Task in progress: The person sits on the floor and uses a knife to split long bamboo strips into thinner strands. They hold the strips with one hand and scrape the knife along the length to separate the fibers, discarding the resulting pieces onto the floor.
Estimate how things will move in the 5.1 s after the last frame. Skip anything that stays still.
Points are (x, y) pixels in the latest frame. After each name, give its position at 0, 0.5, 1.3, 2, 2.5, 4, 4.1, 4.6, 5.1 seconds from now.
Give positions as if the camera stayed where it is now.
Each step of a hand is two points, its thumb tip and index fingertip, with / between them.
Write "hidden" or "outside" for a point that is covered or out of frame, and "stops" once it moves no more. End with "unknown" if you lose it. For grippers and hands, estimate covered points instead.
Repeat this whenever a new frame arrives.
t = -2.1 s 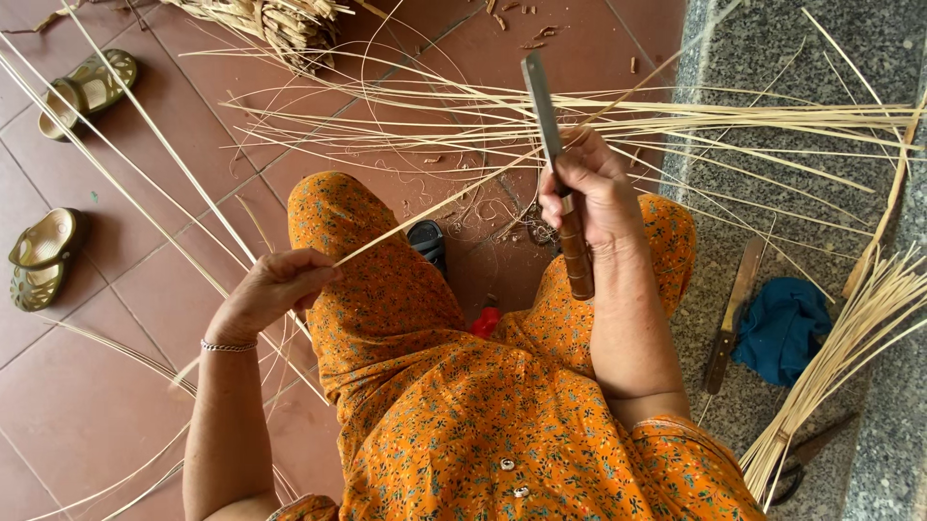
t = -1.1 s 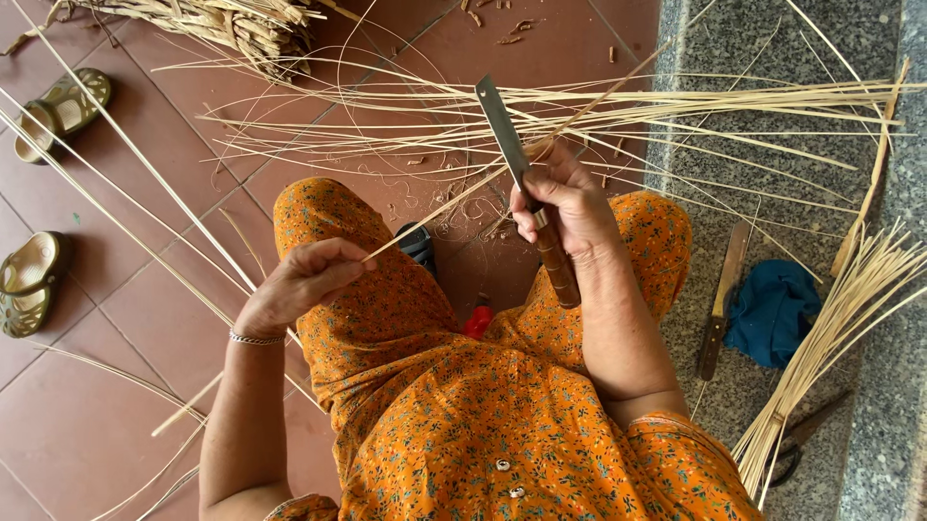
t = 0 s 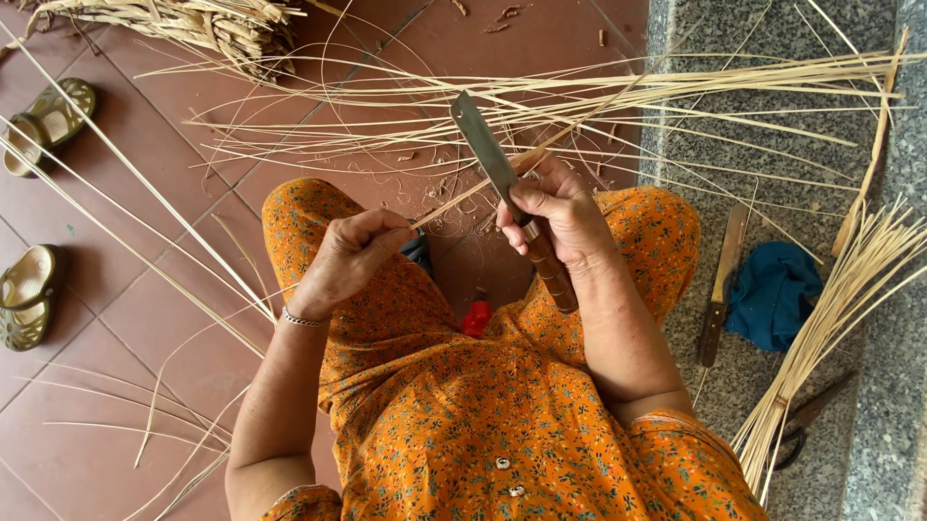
wooden-handled knife with a square-tipped blade: (516, 203) (585, 171) (562, 190) (553, 183) (606, 190) (535, 214) (536, 206) (576, 163) (532, 217)
long thin bamboo strip: (435, 214) (403, 228) (355, 248) (367, 258) (357, 252) (379, 258) stops
left hand: (405, 235)/(411, 234) (351, 256)/(357, 252) (360, 253)/(361, 243) (341, 273)/(352, 254) (346, 265)/(348, 256) (353, 272)/(362, 284) stops
right hand: (520, 189)/(514, 170) (592, 151)/(588, 139) (563, 183)/(595, 97) (547, 167)/(549, 109) (627, 154)/(608, 83) (543, 212)/(512, 144) (548, 204)/(523, 147) (587, 148)/(591, 93) (541, 214)/(505, 146)

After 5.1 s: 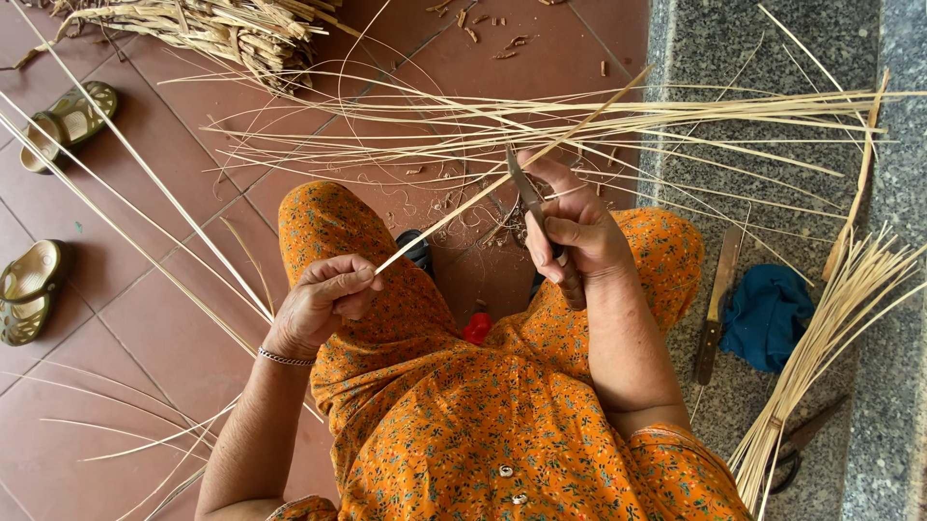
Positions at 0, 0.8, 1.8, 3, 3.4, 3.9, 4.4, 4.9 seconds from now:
wooden-handled knife with a square-tipped blade: (545, 227) (502, 246) (482, 249) (498, 242) (582, 188) (478, 248) (502, 234) (532, 203)
long thin bamboo strip: (394, 258) (415, 238) (428, 251) (425, 234) (414, 249) (440, 243) (424, 245) (416, 238)
left hand: (365, 272)/(373, 282) (408, 247)/(420, 241) (415, 268)/(429, 270) (418, 248)/(430, 247) (396, 263)/(412, 267) (438, 251)/(444, 245) (411, 259)/(422, 254) (407, 253)/(416, 251)
right hand: (554, 224)/(522, 158) (503, 231)/(473, 184) (482, 242)/(458, 218) (502, 222)/(471, 192) (592, 172)/(567, 140) (484, 240)/(459, 216) (502, 221)/(473, 187) (532, 189)/(503, 161)

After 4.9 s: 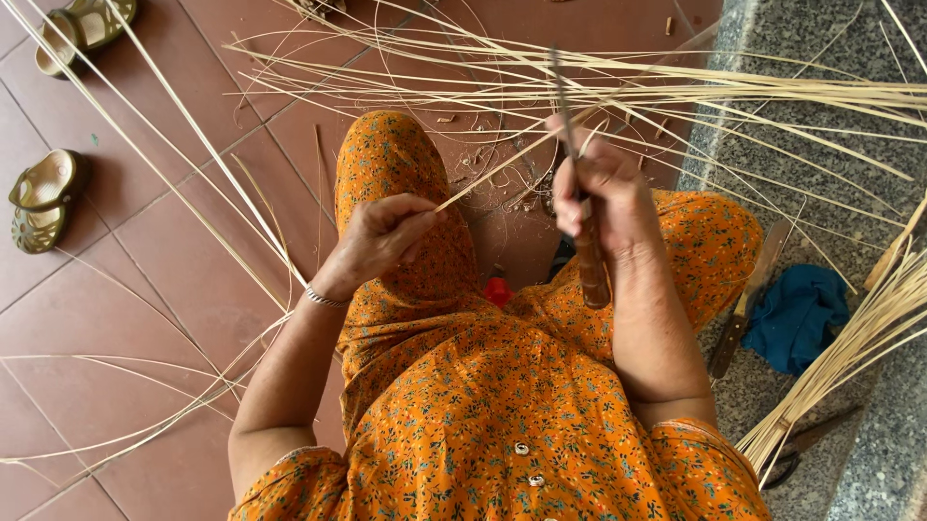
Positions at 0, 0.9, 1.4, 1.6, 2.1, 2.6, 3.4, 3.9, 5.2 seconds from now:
wooden-handled knife with a square-tipped blade: (577, 181) (513, 226) (604, 174) (609, 185) (602, 201) (634, 161) (650, 168) (677, 196) (629, 189)
long thin bamboo strip: (446, 204) (460, 214) (419, 218) (411, 206) (317, 174) (16, 327) (224, 385) hidden hidden
left hand: (434, 218)/(443, 218) (449, 227)/(459, 219) (382, 239)/(396, 228) (379, 229)/(390, 218) (310, 190)/(322, 185) outside (209, 355)/(195, 366) (402, 123)/(403, 115) (581, 139)/(587, 129)
right hand: (580, 165)/(551, 130) (517, 216)/(489, 189) (614, 158)/(593, 126) (615, 157)/(585, 114) (611, 156)/(591, 122) (640, 116)/(628, 108) (656, 136)/(642, 120) (705, 166)/(690, 141) (641, 175)/(638, 126)

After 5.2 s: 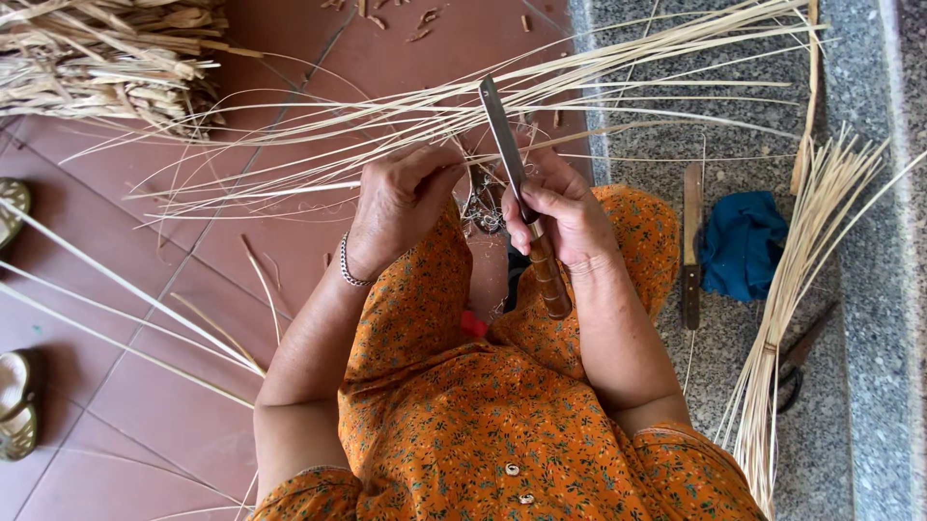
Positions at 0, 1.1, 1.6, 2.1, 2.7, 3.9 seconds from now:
wooden-handled knife with a square-tipped blade: (523, 198) (457, 232) (441, 247) (475, 226) (515, 193) (479, 215)
long thin bamboo strip: (471, 161) (428, 179) (436, 196) (443, 189) (450, 180) (443, 177)
left hand: (459, 170)/(461, 159) (403, 212)/(401, 200) (402, 234)/(404, 221) (353, 269)/(353, 261) (263, 303)/(265, 294) (378, 239)/(373, 236)
right hand: (528, 183)/(509, 138) (452, 216)/(432, 188) (435, 233)/(410, 216) (475, 209)/(446, 180) (519, 177)/(499, 140) (474, 198)/(454, 176)

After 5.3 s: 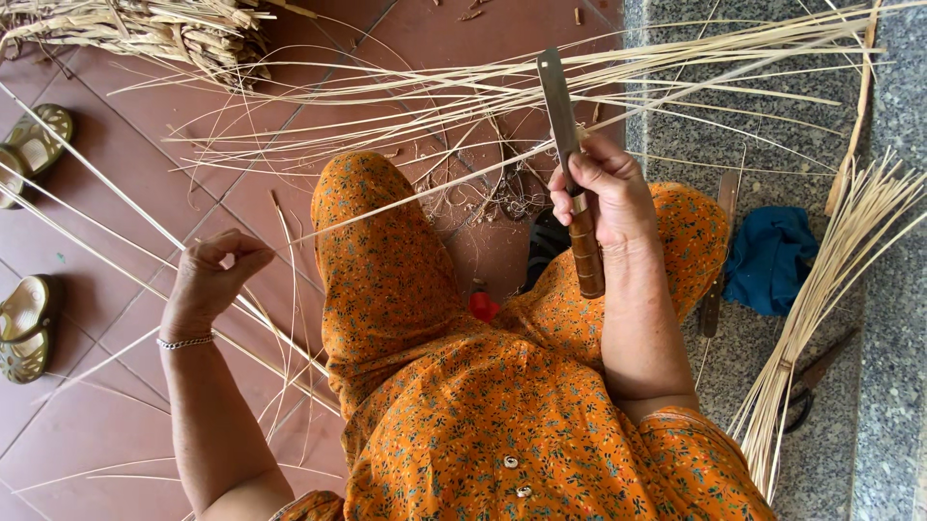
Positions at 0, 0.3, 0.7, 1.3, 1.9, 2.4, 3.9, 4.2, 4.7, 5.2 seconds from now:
wooden-handled knife with a square-tipped blade: (572, 174) (537, 182) (537, 185) (630, 162) (497, 210) (516, 200) (516, 201) (679, 149) (483, 229) (507, 216)
long thin bamboo strip: (485, 171) (479, 172) (468, 179) (411, 188) (484, 171) (500, 172) (514, 162) (554, 154) (509, 157) (533, 154)
left hand: (275, 256)/(271, 251) (377, 215)/(350, 177) (436, 195)/(429, 198) (342, 220)/(337, 215) (463, 190)/(469, 179) (449, 206)/(450, 200) (437, 197)/(439, 190) (362, 222)/(366, 213) (445, 211)/(453, 201) (440, 225)/(443, 217)
right hand: (574, 158)/(564, 143) (537, 169)/(526, 152) (539, 175)/(526, 162) (653, 136)/(643, 110) (497, 198)/(478, 166) (521, 191)/(509, 173) (518, 188)/(503, 158) (701, 128)/(698, 97) (482, 215)/(462, 188) (514, 202)/(499, 181)

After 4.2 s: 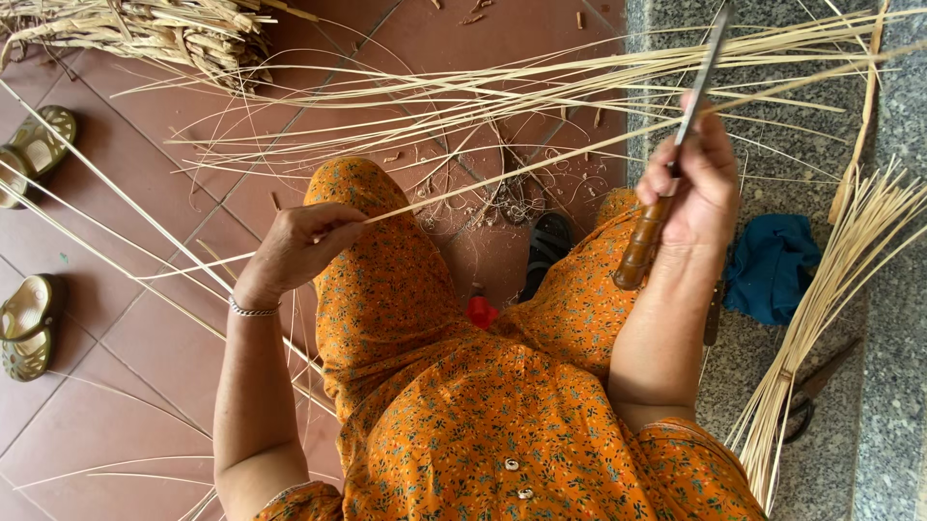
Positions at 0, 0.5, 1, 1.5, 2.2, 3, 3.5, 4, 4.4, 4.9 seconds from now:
wooden-handled knife with a square-tipped blade: (672, 156) (481, 235) (505, 222) (532, 205) (567, 184) (577, 181) (679, 159) (529, 220) (532, 207) (517, 219)
long thin bamboo strip: (550, 161) (506, 164) (530, 161) (527, 168) (469, 188) (465, 195) (344, 209) (359, 188) (419, 220) (416, 202)
left hand: (361, 227)/(365, 219) (443, 216)/(452, 207) (439, 230)/(442, 223) (393, 249)/(397, 241) (341, 246)/(340, 227) (411, 226)/(411, 225) (307, 237)/(310, 228) (337, 189)/(336, 174) (408, 229)/(420, 240) (216, 181)/(232, 168)
right hand: (693, 136)/(690, 106) (480, 221)/(461, 194) (512, 208)/(497, 187) (543, 187)/(534, 168) (569, 172)/(570, 157) (582, 168)/(583, 150) (698, 133)/(697, 125) (529, 208)/(507, 186) (533, 192)/(525, 184) (517, 203)/(499, 158)

